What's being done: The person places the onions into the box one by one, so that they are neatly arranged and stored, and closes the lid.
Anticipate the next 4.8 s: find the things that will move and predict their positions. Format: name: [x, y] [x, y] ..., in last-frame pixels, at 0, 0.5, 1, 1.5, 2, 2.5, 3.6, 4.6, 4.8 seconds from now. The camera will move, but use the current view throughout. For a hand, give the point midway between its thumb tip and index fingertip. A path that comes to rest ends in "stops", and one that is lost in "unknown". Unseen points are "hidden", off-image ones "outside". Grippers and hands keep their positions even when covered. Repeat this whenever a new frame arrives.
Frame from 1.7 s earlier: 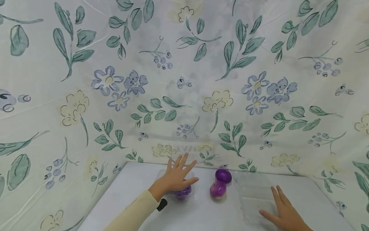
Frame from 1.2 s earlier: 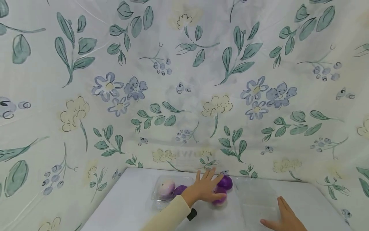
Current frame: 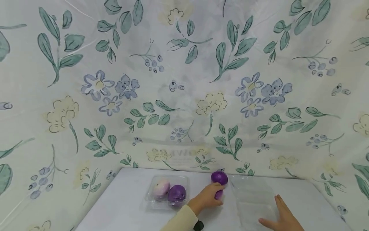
purple and white onion: [218, 194] [218, 193] [219, 192] [219, 192] [218, 192] [218, 193] [221, 180] [256, 192] [261, 194]
left hand: [214, 194] [214, 194] [214, 196] [215, 196] [214, 195] [213, 195] [216, 180] [250, 191] [254, 195]

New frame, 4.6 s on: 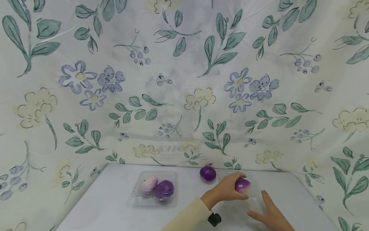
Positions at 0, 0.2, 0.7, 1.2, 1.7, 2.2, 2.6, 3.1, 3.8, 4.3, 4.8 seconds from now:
purple and white onion: [242, 186] [247, 188] [249, 197] [251, 201] stops
left hand: [236, 186] [241, 189] [242, 197] [244, 200] [244, 200] [244, 200] [247, 200] [246, 196] [235, 177] [223, 167] [212, 164]

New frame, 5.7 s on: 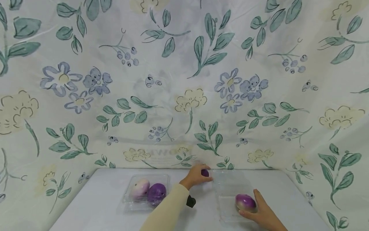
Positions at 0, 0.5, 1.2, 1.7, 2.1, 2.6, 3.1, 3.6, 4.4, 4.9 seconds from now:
dark purple onion: [202, 173] [202, 174] [204, 178] [204, 180] [204, 181] [203, 181] [201, 176] [213, 178] [229, 192] [231, 197]
left hand: [202, 173] [198, 174] [200, 180] [200, 183] [200, 184] [199, 184] [198, 177] [210, 179] [226, 194] [228, 200]

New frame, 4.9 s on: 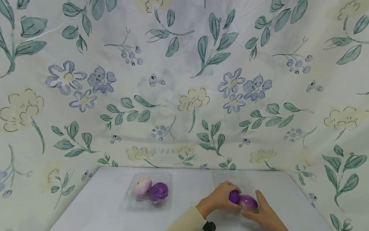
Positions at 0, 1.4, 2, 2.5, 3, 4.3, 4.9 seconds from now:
dark purple onion: [234, 197] [230, 198] [228, 200] stops
left hand: [230, 200] [225, 199] [224, 193] [218, 183] [208, 173] [205, 177] [205, 178]

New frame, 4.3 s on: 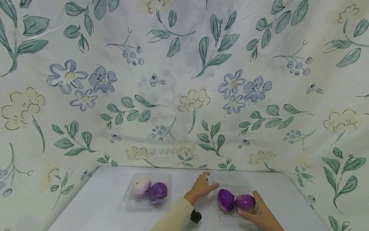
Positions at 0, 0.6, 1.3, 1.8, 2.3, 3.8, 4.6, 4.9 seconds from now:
purple and white onion: [245, 203] [245, 203] [245, 203] [245, 203] [245, 203] [245, 203] [236, 199] [235, 200]
dark purple onion: [226, 200] [226, 200] [226, 200] [226, 200] [226, 200] [226, 200] [219, 197] [217, 198]
left hand: [204, 178] [205, 179] [207, 178] [209, 177] [214, 182] [210, 199] [206, 199] [205, 199]

